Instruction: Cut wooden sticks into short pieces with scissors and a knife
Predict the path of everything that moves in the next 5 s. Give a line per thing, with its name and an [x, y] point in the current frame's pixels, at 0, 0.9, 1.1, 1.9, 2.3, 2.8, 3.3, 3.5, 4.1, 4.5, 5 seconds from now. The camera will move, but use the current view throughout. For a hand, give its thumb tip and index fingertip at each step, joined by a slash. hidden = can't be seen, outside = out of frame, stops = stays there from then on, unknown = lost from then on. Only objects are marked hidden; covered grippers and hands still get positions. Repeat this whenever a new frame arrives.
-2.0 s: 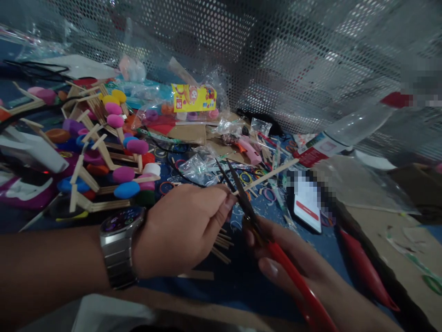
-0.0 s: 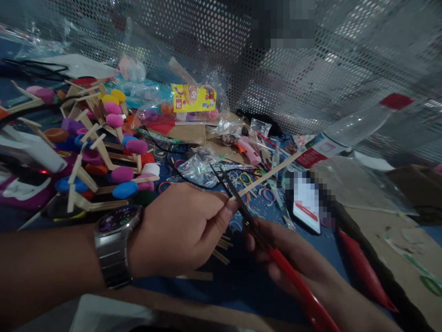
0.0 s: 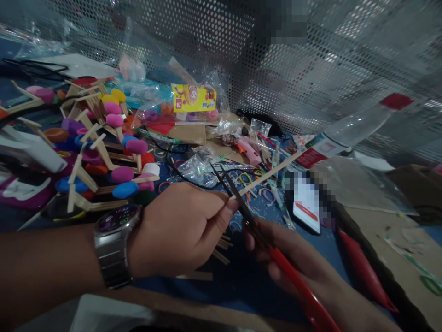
thin wooden stick: [268, 174] [263, 176] [260, 178] [257, 178] [263, 179] [263, 179] [257, 177] [265, 181] [262, 184] [263, 178] [268, 181]
left hand: [236, 206]/[208, 234] [237, 207]/[207, 233] [235, 206]/[207, 234] [238, 208]/[213, 228] [231, 204]/[213, 227] [235, 199]/[211, 228] [225, 201]/[212, 216] [228, 206]/[210, 226] [235, 205]/[211, 228] [221, 200]/[215, 207] [227, 204]/[214, 223]
right hand: [264, 264]/[244, 256] [271, 260]/[247, 254] [270, 262]/[248, 254] [245, 260]/[253, 262] [258, 270]/[247, 254] [256, 255]/[250, 259] [262, 256]/[243, 250] [268, 266]/[241, 249] [257, 258]/[259, 271] [251, 249]/[249, 254] [254, 253]/[249, 255]

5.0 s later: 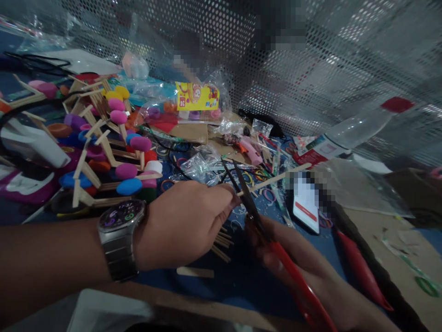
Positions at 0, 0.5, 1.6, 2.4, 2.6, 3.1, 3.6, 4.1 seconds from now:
scissors with red and yellow handles: [269, 240] [269, 234] [264, 237] [263, 238] [264, 241] [261, 239] [256, 234] [251, 232]
thin wooden stick: [272, 180] [269, 174] [265, 176] [261, 176] [266, 178] [263, 179] [271, 177] [270, 178]
left hand: [230, 202]/[218, 220] [231, 197]/[216, 212] [231, 198]/[216, 214] [226, 198]/[216, 208] [229, 200]/[217, 212] [229, 197]/[215, 213] [225, 195]/[216, 215] [226, 198]/[226, 214]
right hand: [257, 250]/[251, 253] [254, 241]/[251, 242] [254, 251]/[244, 242] [252, 250]/[243, 246] [256, 252]/[240, 242] [254, 248]/[251, 254] [239, 243]/[251, 244] [238, 240]/[260, 242]

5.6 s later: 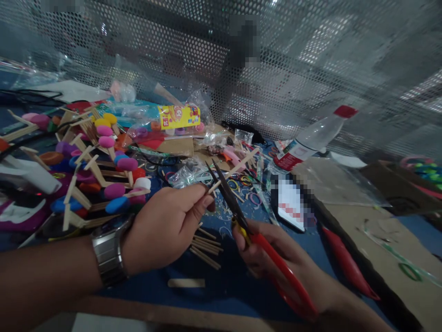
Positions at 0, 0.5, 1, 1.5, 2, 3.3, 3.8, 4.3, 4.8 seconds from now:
scissors with red and yellow handles: [250, 233] [253, 237] [254, 234] [252, 229] [251, 229] [246, 237] [247, 239] stops
thin wooden stick: [233, 172] [240, 176] [236, 174] [228, 173] [231, 172] [237, 184] [240, 184] [247, 187] [252, 199]
left hand: [209, 198]/[203, 217] [212, 201]/[200, 220] [216, 196]/[202, 220] [217, 192]/[218, 212] [215, 191]/[203, 217] [218, 204]/[214, 229] [217, 205]/[215, 225] [221, 207]/[223, 228] [220, 214]/[225, 236]
right hand: [245, 243]/[240, 253] [228, 254]/[246, 252] [239, 265]/[250, 261] [248, 260]/[252, 257] [233, 250]/[243, 248] [232, 257]/[229, 245] [232, 246]/[241, 255] [233, 247]/[254, 254] [228, 256]/[240, 241]

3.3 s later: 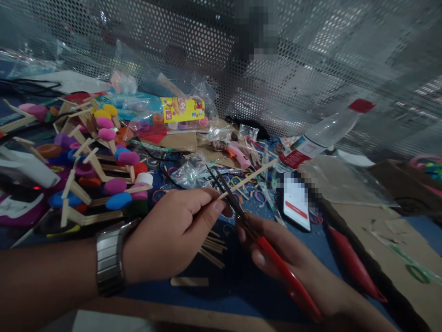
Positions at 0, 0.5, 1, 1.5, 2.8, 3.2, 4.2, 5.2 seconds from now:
scissors with red and yellow handles: [254, 236] [254, 238] [255, 240] [254, 241] [252, 246] [247, 240] [240, 249] [240, 230]
thin wooden stick: [246, 180] [249, 180] [256, 184] [261, 197] [270, 209] [254, 204] [265, 218] [244, 189]
left hand: [224, 201]/[219, 227] [223, 202]/[220, 224] [227, 204]/[229, 226] [226, 212]/[231, 235] [227, 225]/[230, 248] [252, 244]/[236, 185] [257, 250]/[247, 215] [253, 226]/[230, 175]
right hand: [241, 258]/[234, 244] [239, 246]/[247, 255] [239, 246]/[260, 254] [233, 255]/[245, 239] [252, 256]/[259, 249] [247, 249]/[254, 245] [242, 261]/[244, 260] [238, 239]/[228, 203]

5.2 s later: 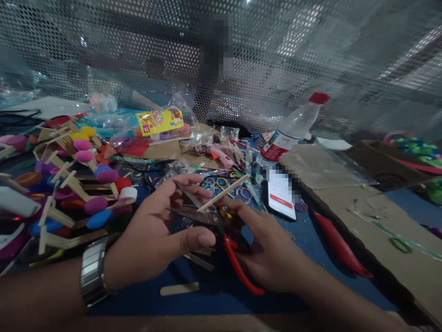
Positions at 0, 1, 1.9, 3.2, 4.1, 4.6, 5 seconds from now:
scissors with red and yellow handles: [223, 232] [233, 253] [232, 242] [240, 249] [231, 241] [234, 242] [242, 243]
thin wooden stick: [223, 193] [237, 204] [236, 199] [229, 197] [237, 200] [231, 199] [228, 196]
left hand: [221, 229]/[204, 182] [213, 223]/[213, 255] [212, 219]/[215, 242] [215, 217]/[215, 242] [204, 226]/[212, 247] [207, 220]/[208, 248] [212, 222]/[215, 247]
right hand: [223, 242]/[210, 208] [235, 269]/[215, 251] [228, 257]/[209, 237] [241, 278]/[200, 240] [217, 247]/[210, 222] [216, 263]/[210, 230] [225, 245]/[211, 235]

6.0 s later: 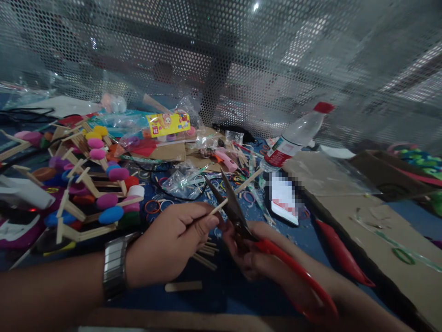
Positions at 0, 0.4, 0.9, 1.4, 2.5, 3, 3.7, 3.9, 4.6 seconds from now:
scissors with red and yellow handles: [254, 242] [252, 239] [253, 237] [263, 226] [257, 214] [235, 219] [233, 225] stops
thin wooden stick: [236, 192] [228, 192] [220, 195] [217, 213] [204, 191] [202, 195] [203, 207] [206, 207] [206, 199]
left hand: [219, 216]/[217, 242] [221, 211]/[222, 232] [227, 209]/[221, 231] [221, 215]/[223, 233] [203, 197]/[199, 214] [196, 204]/[200, 210] [205, 209]/[217, 218] [201, 211]/[212, 223] [205, 213]/[216, 228]
right hand: [241, 266]/[233, 254] [239, 263]/[237, 253] [247, 262]/[239, 250] [260, 247]/[248, 238] [242, 220]/[235, 199] [221, 232]/[226, 205] [231, 233]/[219, 204] [232, 237]/[221, 204] [237, 230]/[219, 208]

